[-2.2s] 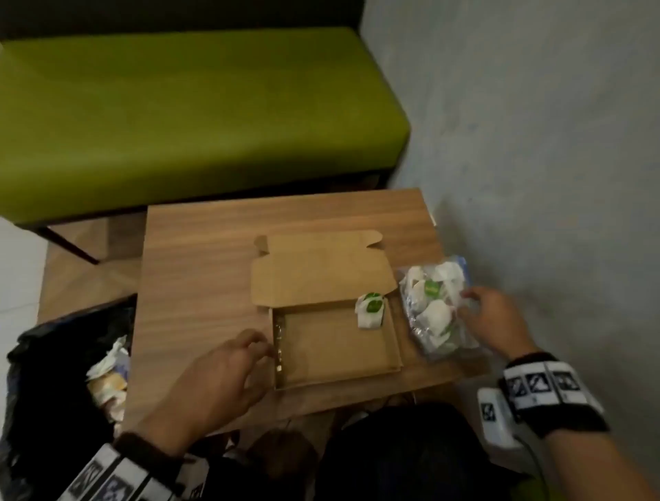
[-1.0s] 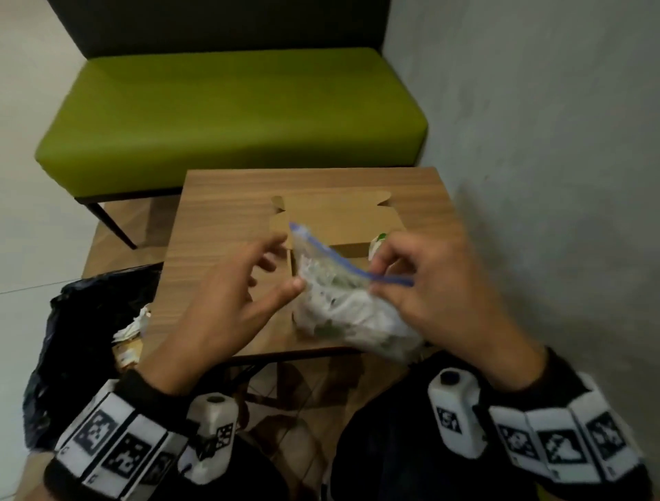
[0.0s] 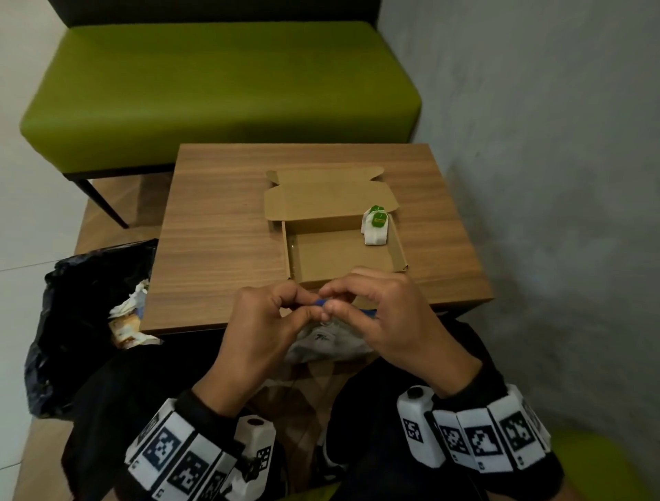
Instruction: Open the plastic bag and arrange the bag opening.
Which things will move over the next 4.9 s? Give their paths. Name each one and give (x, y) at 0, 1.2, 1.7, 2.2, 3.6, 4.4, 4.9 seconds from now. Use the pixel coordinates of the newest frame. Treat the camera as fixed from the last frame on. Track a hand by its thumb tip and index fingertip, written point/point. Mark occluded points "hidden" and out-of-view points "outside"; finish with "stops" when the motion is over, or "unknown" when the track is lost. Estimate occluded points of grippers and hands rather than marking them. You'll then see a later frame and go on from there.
clear zip bag of tea bags: (328, 339) (354, 349) (327, 379) (335, 381) (323, 440) (301, 337) (318, 352)
left hand: (329, 313)/(329, 306) (315, 332)/(311, 323) (334, 339)/(340, 346) (334, 335)/(337, 356) (337, 346)/(326, 375) (244, 298)/(275, 341) (278, 313)/(306, 326)
right hand: (327, 300)/(321, 293) (374, 295)/(365, 295) (359, 307)/(350, 309) (323, 348)/(337, 318) (349, 371)/(336, 386) (337, 325)/(323, 331) (356, 341)/(342, 347)

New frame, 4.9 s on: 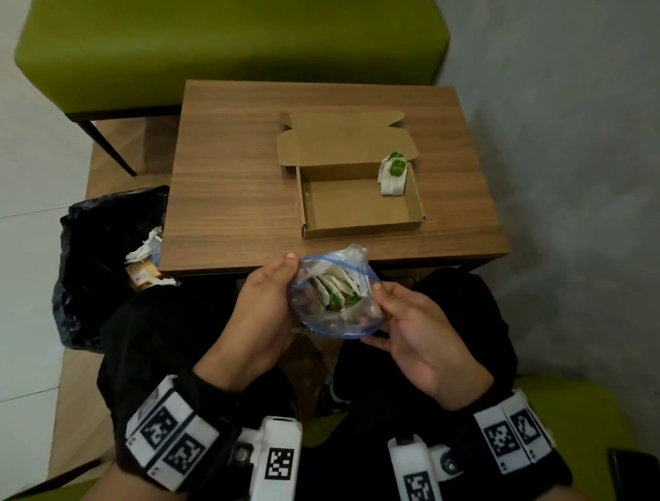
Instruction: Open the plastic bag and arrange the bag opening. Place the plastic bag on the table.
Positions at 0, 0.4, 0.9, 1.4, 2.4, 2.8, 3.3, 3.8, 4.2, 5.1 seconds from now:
clear zip bag of tea bags: (334, 294) (345, 293) (349, 307) (332, 292) (224, 192) (215, 177) (227, 169) (231, 177) (231, 190) (214, 212)
left hand: (295, 256)/(323, 269) (307, 262)/(306, 287) (319, 266)/(327, 295) (301, 242)/(311, 280) (227, 201)/(225, 176) (237, 208)/(223, 162) (245, 209)/(224, 161) (246, 212)/(222, 168) (245, 226)/(223, 180) (203, 226)/(186, 210)
right hand: (372, 286)/(358, 291) (377, 287)/(360, 289) (370, 280)/(356, 282) (361, 285)/(361, 266) (294, 190)/(281, 191) (286, 189)/(275, 182) (274, 278)/(291, 287) (300, 262)/(296, 219) (305, 262)/(298, 225) (315, 272)/(303, 236)

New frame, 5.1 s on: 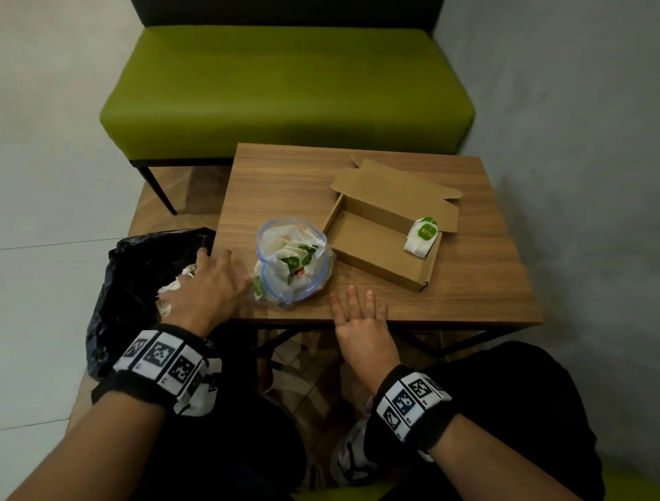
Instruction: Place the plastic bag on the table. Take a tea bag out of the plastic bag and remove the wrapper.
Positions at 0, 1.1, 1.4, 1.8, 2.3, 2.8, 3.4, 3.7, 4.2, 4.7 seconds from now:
clear zip bag of tea bags: (293, 262) (293, 262) (293, 262) (280, 278) (247, 269) (275, 276) stops
open brown cardboard box: (389, 222) (389, 222) (389, 222) (389, 222) (383, 232) (380, 256) (379, 252) (384, 245) (381, 236) (381, 236)
left hand: (245, 273)/(230, 256) (262, 319)/(222, 287) (233, 247)/(223, 248) (242, 277)/(262, 269) (221, 253)/(229, 231) (250, 264)/(256, 240) (264, 279)/(262, 248) (274, 279)/(268, 245) (268, 296)/(271, 247) (263, 298)/(268, 244)
right hand: (345, 325)/(336, 288) (352, 339)/(336, 306) (351, 281)/(352, 287) (333, 269)/(337, 258) (386, 285)/(388, 292) (414, 311)/(409, 304) (381, 310)/(381, 309) (370, 299)/(374, 296) (283, 288)/(291, 272) (285, 286)/(274, 244)

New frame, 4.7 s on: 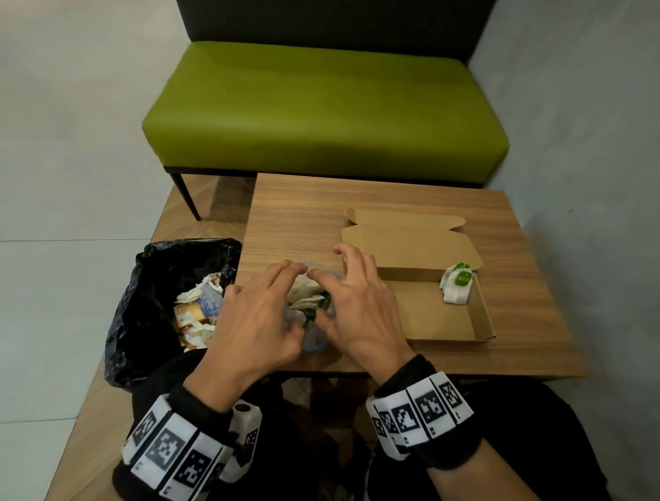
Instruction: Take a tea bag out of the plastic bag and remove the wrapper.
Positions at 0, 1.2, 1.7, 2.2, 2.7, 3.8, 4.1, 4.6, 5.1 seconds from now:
white tea bag with green tag: hidden hidden hidden (440, 282) (531, 256) hidden hidden (511, 317) (511, 317)
white tea bag with green tag: hidden hidden hidden hidden hidden (441, 312) (462, 292) (476, 301) (485, 309)
white tea bag with green tag: hidden (351, 278) (405, 298) (401, 294) (426, 295) (454, 305) (435, 299) (443, 307) (420, 314)
left hand: (298, 327)/(307, 271) (325, 290)/(322, 251) (380, 295)/(385, 285) (370, 292)/(376, 281) (390, 293)/(391, 267) (421, 301)/(421, 294) (402, 295)/(404, 295) (411, 300)/(427, 290) (406, 313)/(402, 294)
right hand: (319, 315)/(312, 271) (365, 282)/(365, 286) (403, 301)/(400, 296) (448, 280)/(445, 275) (546, 250)/(546, 243) (438, 298)/(434, 292) (473, 286)/(473, 281) (484, 290)/(483, 283) (491, 298)/(490, 292)

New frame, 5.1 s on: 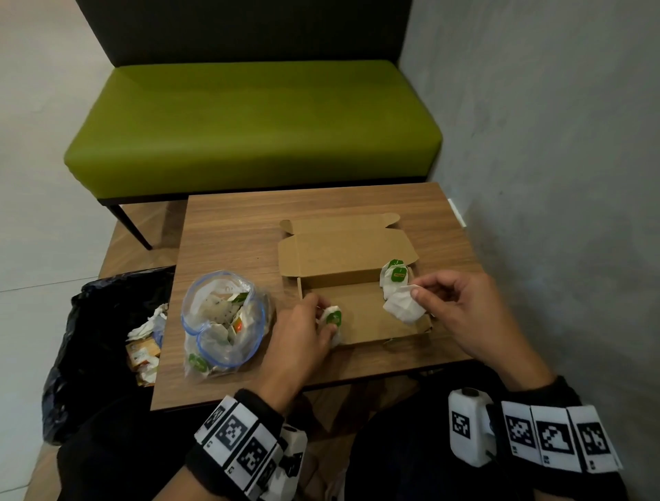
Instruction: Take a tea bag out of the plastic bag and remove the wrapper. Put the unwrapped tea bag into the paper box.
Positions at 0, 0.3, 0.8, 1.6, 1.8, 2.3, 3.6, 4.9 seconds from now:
white tea bag with green tag: (431, 309) (431, 309) (431, 309) (431, 309) (431, 309) (431, 309) (436, 301) (319, 303)
white tea bag with green tag: (404, 305) (387, 319) (346, 305) (344, 366) (339, 363) (334, 362) (330, 343) (323, 334)
white tea bag with green tag: (332, 322) (317, 330) stops
left hand: (337, 319)/(333, 300) (369, 326)/(360, 279) (343, 299)/(345, 304) (341, 339)/(348, 358) (338, 335)/(347, 351) (331, 331)/(346, 352) (334, 336)/(335, 320) (328, 328)/(332, 323)
right hand: (411, 293)/(406, 287) (390, 306)/(383, 300) (352, 367)/(346, 322) (349, 319)/(344, 311) (354, 313)/(354, 299) (350, 345)/(340, 340) (420, 303)/(417, 289) (327, 308)/(321, 304)

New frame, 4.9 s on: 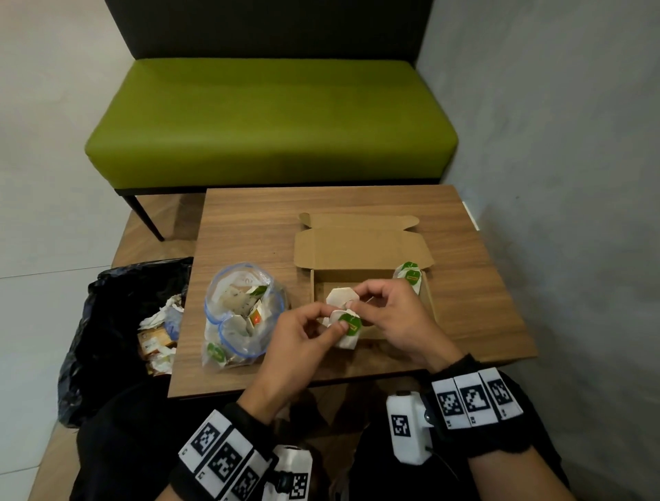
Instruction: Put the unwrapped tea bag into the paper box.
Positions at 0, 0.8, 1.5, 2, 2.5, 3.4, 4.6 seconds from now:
white tea bag with green tag: (341, 299) (327, 298) (349, 316) (357, 313) (358, 320) (350, 365) (354, 340)
white tea bag with green tag: (346, 329) (409, 287) (410, 297) stops
left hand: (347, 323)/(351, 319) (335, 313)/(337, 308) (343, 326)/(341, 312) (340, 308)/(344, 308) (345, 322)/(345, 310) (340, 357)/(343, 322) (345, 319)/(357, 326)
right hand: (345, 304)/(339, 300) (418, 285)/(416, 284) (423, 277)/(422, 269) (339, 353)/(333, 343) (354, 344)/(344, 331) (402, 265)/(399, 250) (364, 308)/(367, 303)

